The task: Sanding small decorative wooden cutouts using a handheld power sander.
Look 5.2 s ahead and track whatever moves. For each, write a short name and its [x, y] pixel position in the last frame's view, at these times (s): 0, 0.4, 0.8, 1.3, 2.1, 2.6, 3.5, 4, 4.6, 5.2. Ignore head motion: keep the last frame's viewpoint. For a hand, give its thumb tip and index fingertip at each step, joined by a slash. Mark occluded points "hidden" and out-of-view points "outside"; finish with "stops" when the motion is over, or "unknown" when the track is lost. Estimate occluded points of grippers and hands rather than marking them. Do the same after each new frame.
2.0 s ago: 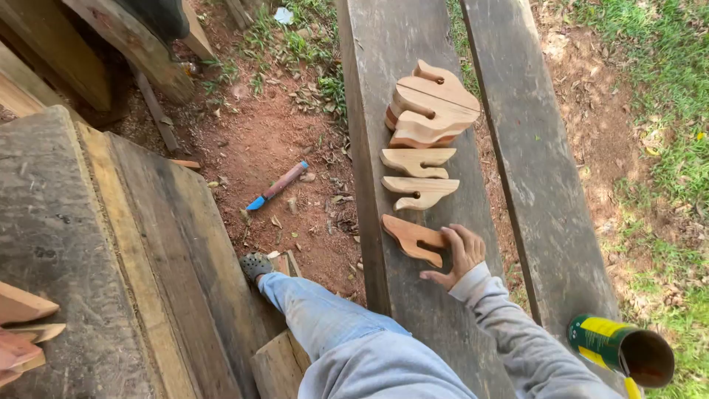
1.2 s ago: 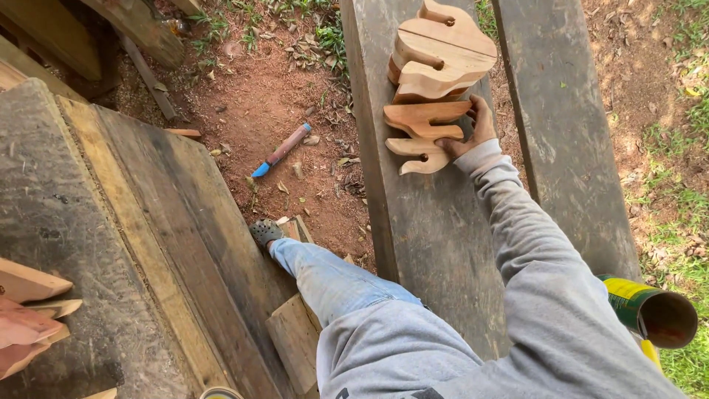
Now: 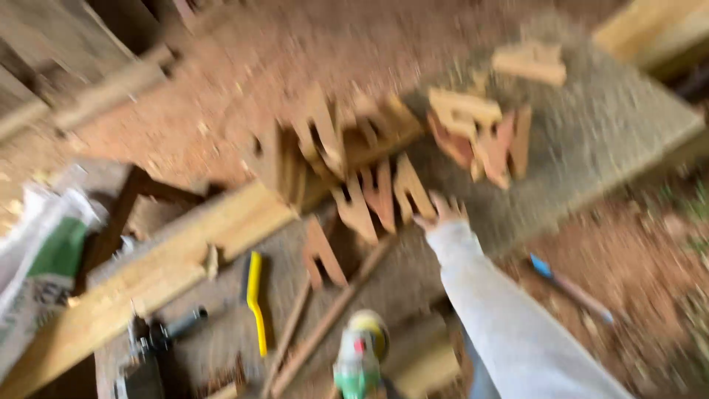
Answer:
light tan wooden cutout: [410, 186] [428, 229] [439, 256] [441, 256] [439, 262] [435, 262] [440, 260] [433, 255] [434, 263] [440, 262]
green handheld power sander: [386, 336] [368, 337] [396, 285] [403, 281] [426, 285] [451, 275] [434, 285] [442, 289] [412, 289] [427, 284]
right hand: [415, 218]/[430, 193] [459, 240]/[470, 208] [458, 282]/[482, 242] [460, 282]/[476, 236] [455, 285]/[469, 241] stops

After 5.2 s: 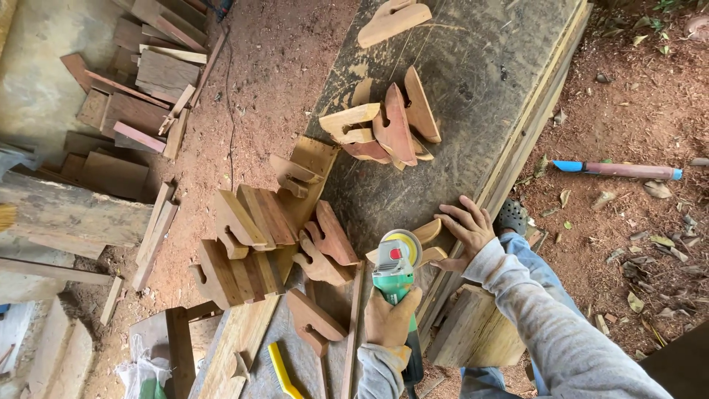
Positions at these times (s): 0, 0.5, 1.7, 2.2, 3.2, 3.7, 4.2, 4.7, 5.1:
green handheld power sander: [393, 278] [415, 260] [374, 288] [426, 279] [377, 293] [411, 268] [419, 256] [390, 273] [373, 285]
left hand: [416, 292]/[401, 280] [438, 275]/[420, 264] [398, 299]/[386, 289] [448, 299]/[426, 290] [398, 305]/[384, 291] [434, 283]/[418, 277] [443, 271]/[423, 265] [413, 285]/[398, 281] [395, 296]/[375, 280]
right hand: [435, 265]/[437, 216] [436, 264]/[438, 216] [447, 259]/[443, 210] [451, 258]/[443, 209] stops

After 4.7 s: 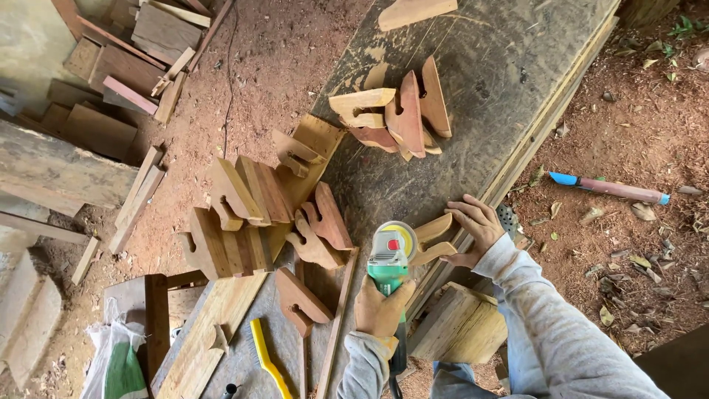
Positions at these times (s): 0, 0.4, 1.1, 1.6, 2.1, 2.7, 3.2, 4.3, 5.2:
light tan wooden cutout: [422, 241] [422, 240] [418, 240] [414, 213] [419, 234] [426, 237] [423, 236] [414, 236] [417, 236]
green handheld power sander: [388, 269] [369, 279] [355, 303] [366, 325] [384, 273] [406, 259] [407, 254] [365, 293] [371, 295]
left hand: [409, 285]/[394, 278] [390, 293]/[371, 274] [377, 315]/[367, 304] [387, 340]/[379, 321] [406, 289]/[395, 282] [427, 276]/[410, 262] [428, 272]/[407, 254] [386, 307]/[375, 294] [392, 310]/[384, 304]
right hand: [446, 259]/[447, 211] [447, 257]/[448, 210] [447, 256]/[446, 206] [443, 232]/[466, 202] [443, 250]/[438, 206] [444, 256]/[436, 211] stops

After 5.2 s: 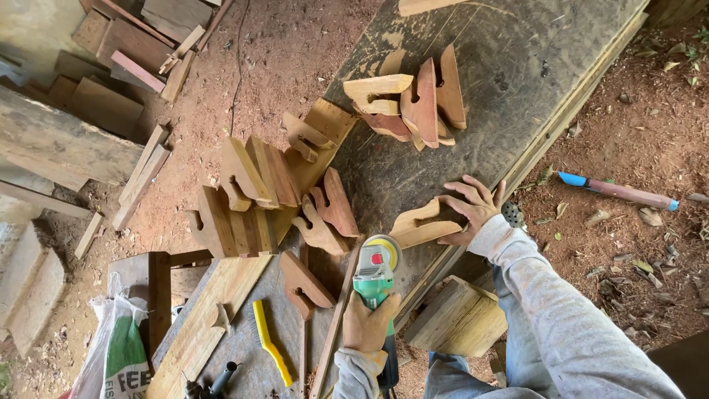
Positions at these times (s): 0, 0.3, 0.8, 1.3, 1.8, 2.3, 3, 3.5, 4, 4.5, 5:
green handheld power sander: [373, 283] [391, 274] [421, 266] [421, 262] [434, 261] [410, 264] [386, 273] [364, 283] [398, 263] [421, 246] [413, 249]
left hand: [394, 298]/[386, 292] [413, 291]/[399, 282] [443, 286]/[422, 274] [445, 284]/[424, 269] [454, 285]/[432, 272] [432, 284]/[412, 274] [407, 289]/[393, 281] [386, 296]/[377, 287] [419, 281]/[404, 275] [441, 267]/[424, 251] [434, 268]/[404, 243]
right hand: [443, 244]/[439, 202] [442, 246]/[438, 201] [447, 237]/[439, 204] [448, 239]/[440, 204] [446, 224]/[440, 204] [442, 243]/[440, 200] [444, 244]/[439, 199] [442, 243]/[440, 201] [448, 250]/[439, 206] stops

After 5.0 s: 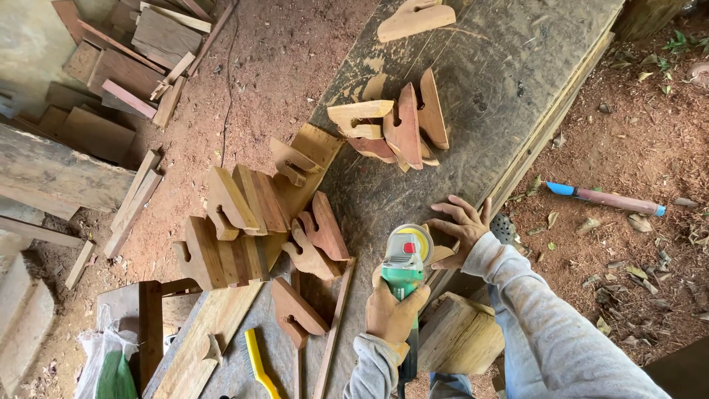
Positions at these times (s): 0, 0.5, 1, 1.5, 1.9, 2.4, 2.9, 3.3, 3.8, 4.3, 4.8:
light tan wooden cutout: [413, 253] [419, 247] [415, 247] [409, 249] [407, 247] [399, 269] [408, 290] [446, 303] [442, 305] [448, 302] [453, 296]
green handheld power sander: [402, 273] [390, 279] [374, 291] [355, 304] [344, 322] [351, 393] outside [380, 378] [415, 375] [392, 367] [401, 371]
left hand: [423, 291]/[393, 266] [411, 297]/[393, 288] [395, 306]/[380, 300] [377, 317]/[365, 313] [366, 337]/[357, 330] outside outside outside/[393, 390] outside/[418, 381] [425, 397]/[403, 380] outside/[402, 380]
right hand: [436, 272]/[427, 226] [440, 268]/[428, 223] [441, 266]/[427, 224] [436, 265]/[426, 223] [430, 264]/[426, 219] [422, 275]/[419, 234] [436, 308]/[421, 278] [462, 324]/[453, 297] [461, 322]/[445, 302] [453, 321]/[440, 288] [459, 317]/[446, 284]

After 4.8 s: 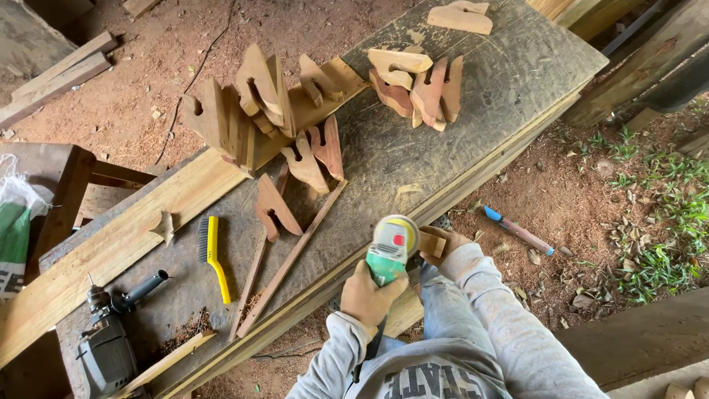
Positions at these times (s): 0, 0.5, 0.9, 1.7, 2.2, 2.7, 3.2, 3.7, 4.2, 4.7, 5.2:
green handheld power sander: [387, 258] [374, 247] [383, 244] [368, 240] [379, 232] [379, 229] [376, 234] [374, 231] [378, 231] [380, 225] [375, 222]
left hand: [408, 276]/[380, 272] [397, 258]/[380, 261] [407, 254]/[390, 258] [391, 253]/[367, 256] [400, 247]/[373, 247] [400, 244]/[373, 242] [389, 251]/[368, 248] [388, 248]/[370, 243] [392, 249]/[378, 240] [393, 243]/[381, 235] [388, 238]/[382, 232]

